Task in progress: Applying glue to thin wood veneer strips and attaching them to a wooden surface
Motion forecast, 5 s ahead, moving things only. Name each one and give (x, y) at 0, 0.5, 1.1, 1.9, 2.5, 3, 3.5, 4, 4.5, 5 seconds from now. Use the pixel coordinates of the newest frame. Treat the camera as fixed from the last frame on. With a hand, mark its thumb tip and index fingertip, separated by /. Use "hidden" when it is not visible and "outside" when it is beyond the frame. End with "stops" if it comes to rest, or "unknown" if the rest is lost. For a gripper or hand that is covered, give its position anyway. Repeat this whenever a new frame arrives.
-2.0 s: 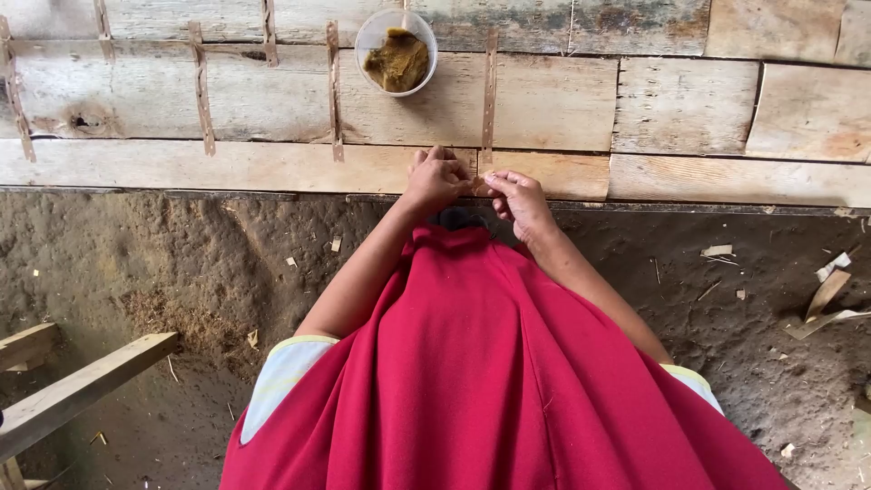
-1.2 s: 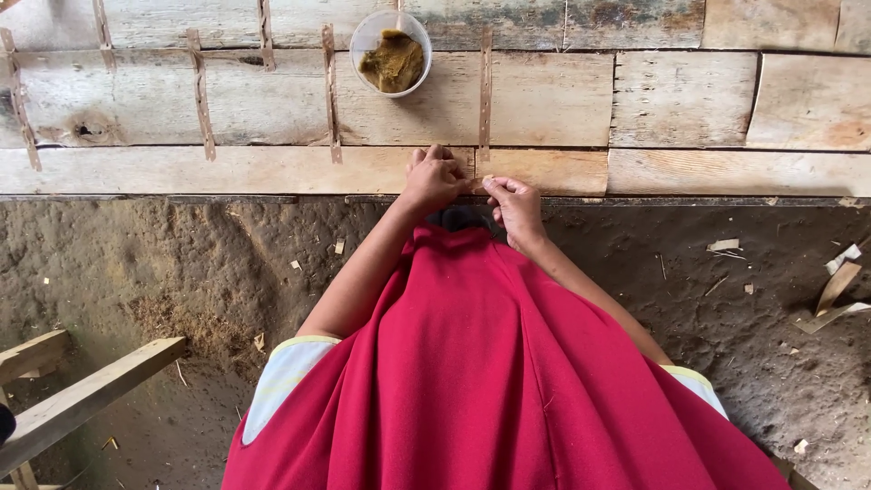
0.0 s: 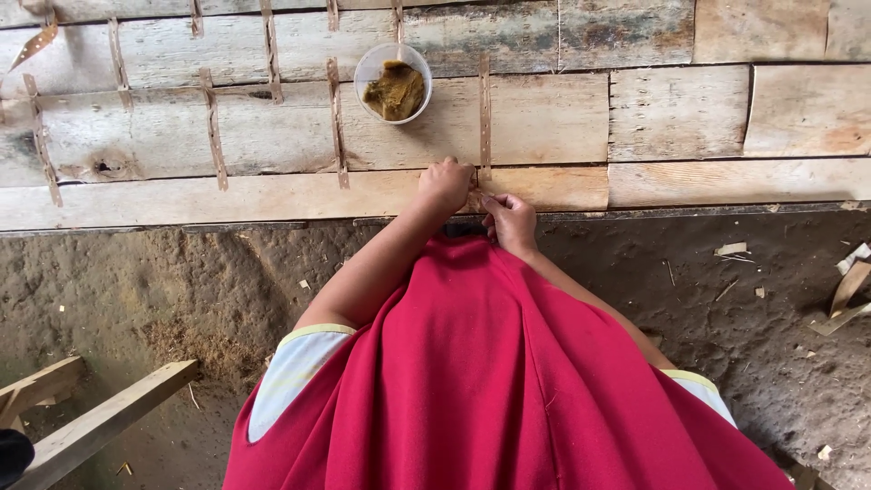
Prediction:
long perforated brown paper tape strip: (35, 45) (35, 45) (35, 45) (35, 45) (35, 45) (35, 45) outside outside outside outside
left hand: (465, 183)/(465, 180) (464, 188)/(455, 175) (460, 188)/(452, 178) (462, 192)/(449, 174) (429, 182)/(434, 168) (192, 166)/(188, 153) (90, 168)/(120, 168) outside (70, 183)/(130, 147) (100, 216)/(164, 171)
right hand: (484, 198)/(486, 203) (484, 209)/(486, 215) (473, 195)/(504, 184) (480, 203)/(500, 182) (440, 172)/(445, 162) (180, 176)/(170, 164) (92, 135)/(88, 130) (63, 182)/(104, 171) (4, 114)/(6, 98) outside/(22, 113)

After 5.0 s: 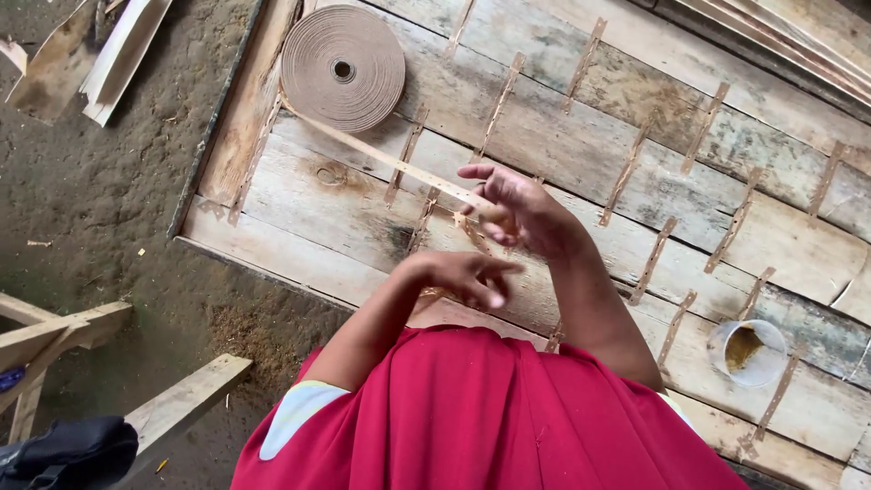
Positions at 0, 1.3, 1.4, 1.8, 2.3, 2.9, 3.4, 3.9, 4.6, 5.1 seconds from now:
long perforated brown paper tape strip: (460, 199) (514, 251) (514, 270) (495, 299) (522, 243) (516, 267) (551, 293) (544, 314) (509, 299) (548, 318)
left hand: (498, 306)/(517, 266) (474, 163)/(498, 148) (488, 169)/(507, 146) (495, 181)/(513, 166) (575, 289)/(580, 208) (615, 318)/(644, 251) (673, 314)/(691, 300) (660, 339)/(663, 308) (620, 300)/(610, 308) (720, 351)/(706, 368)
right hand: (491, 177)/(467, 170) (536, 184)/(536, 171) (507, 198)/(509, 185) (501, 214)/(513, 219) (632, 243)/(618, 236) (716, 296)/(702, 282) (754, 346)/(737, 335) (728, 335)/(736, 318) (615, 330)/(637, 297) (613, 323)/(629, 294)

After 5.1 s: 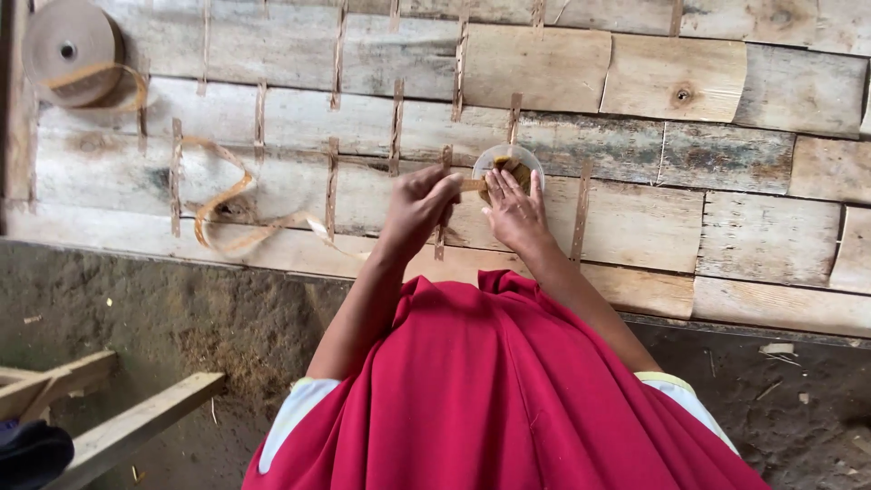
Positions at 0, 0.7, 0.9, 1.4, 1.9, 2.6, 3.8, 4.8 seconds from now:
long perforated brown paper tape strip: (299, 220) (322, 244) (341, 241) (371, 243) (382, 310) (377, 291) (340, 280) (283, 217)
left hand: (459, 179)/(460, 203) (463, 271)/(475, 274) (488, 302)/(495, 301) (528, 306)/(538, 292) (609, 281)/(598, 256) (595, 270)/(593, 270) (563, 271)/(556, 260) (551, 275)/(544, 263)
right hand: (485, 212)/(490, 176) (478, 232)/(439, 232) (553, 217)/(547, 196) (676, 241)/(665, 231) (634, 262)/(626, 266) (610, 278)/(610, 272) (605, 241)/(607, 242) (574, 225)/(579, 222)

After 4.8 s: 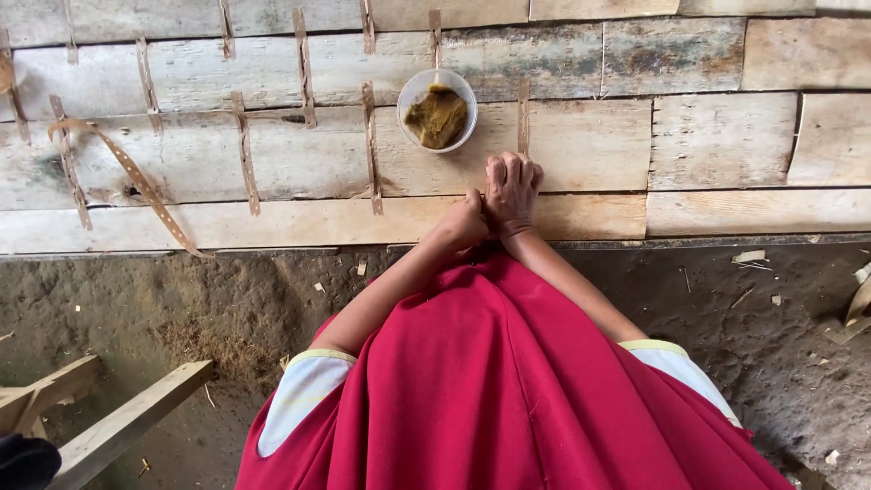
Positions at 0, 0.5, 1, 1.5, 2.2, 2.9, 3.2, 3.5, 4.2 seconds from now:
long perforated brown paper tape strip: (157, 204) (157, 209) (268, 292) (307, 265) (311, 261) (312, 254) (308, 251) (305, 248) (308, 264)
left hand: (481, 222)/(473, 211) (485, 220)/(491, 214) (502, 219)/(500, 210) (531, 190)/(530, 187) (517, 173)/(514, 168) (511, 166)/(512, 158) (520, 192)/(524, 171) (523, 200)/(526, 170) (520, 228)/(524, 174)
right hand: (486, 163)/(492, 159) (491, 169)/(498, 158) (511, 225)/(502, 222) (526, 242)/(522, 245) (518, 235)/(515, 237) (513, 231)/(510, 239) (511, 232)/(509, 236) (512, 234)/(519, 235) (521, 241)/(530, 229)

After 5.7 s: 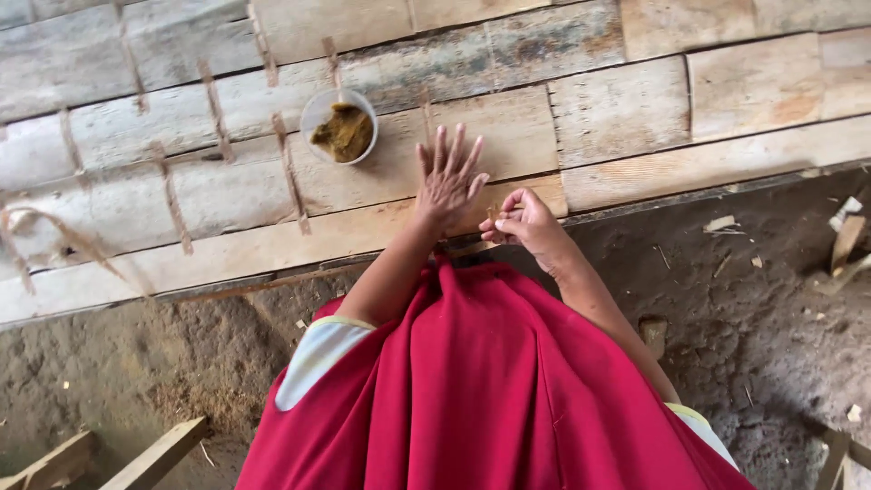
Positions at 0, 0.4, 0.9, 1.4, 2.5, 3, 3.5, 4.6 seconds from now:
long perforated brown paper tape strip: (259, 286) (481, 205) (309, 283) (278, 267) (352, 303) (330, 291) (405, 288) (438, 254)
left hand: (485, 175)/(481, 139) (468, 173)/(486, 188) (302, 227)/(312, 240) (280, 204)/(291, 211) (403, 247)/(413, 216) (514, 215)/(525, 215) (494, 213)/(505, 190) (508, 209)/(497, 199)
right hand: (497, 222)/(507, 206) (496, 181)/(506, 157) (365, 120)/(371, 91) (307, 187)/(262, 171) (451, 129)/(432, 121) (622, 150)/(617, 157) (536, 182)/(539, 183) (531, 194)/(529, 196)

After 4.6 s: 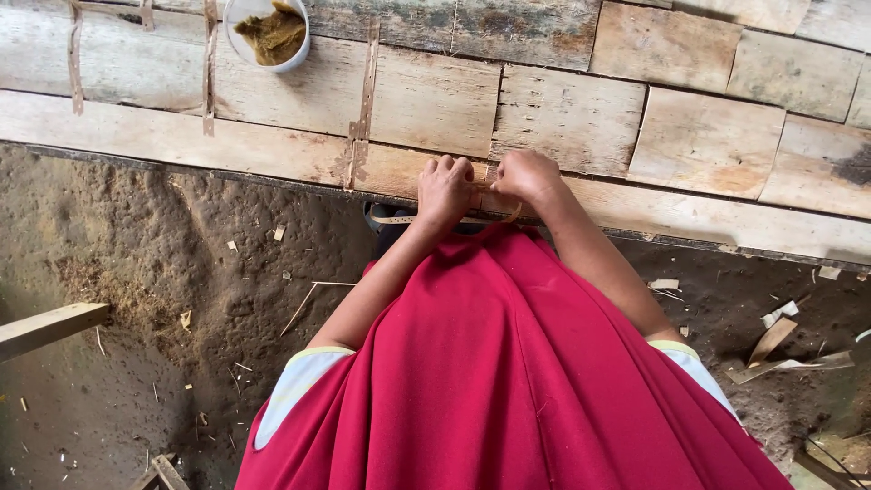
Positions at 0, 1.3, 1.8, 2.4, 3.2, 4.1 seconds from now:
long perforated brown paper tape strip: (395, 219) (400, 216) (399, 214) (489, 181) (509, 196) (491, 198)
left hand: (475, 192)/(466, 179) (484, 186)/(474, 185) (480, 184)/(471, 177) (480, 192)/(468, 167) (521, 180)/(506, 136) (490, 213)/(494, 180)
right hand: (501, 183)/(500, 187) (500, 183)/(504, 187) (500, 175)/(522, 177) (495, 184)/(527, 172) (528, 165)/(515, 157) (497, 193)/(498, 203)

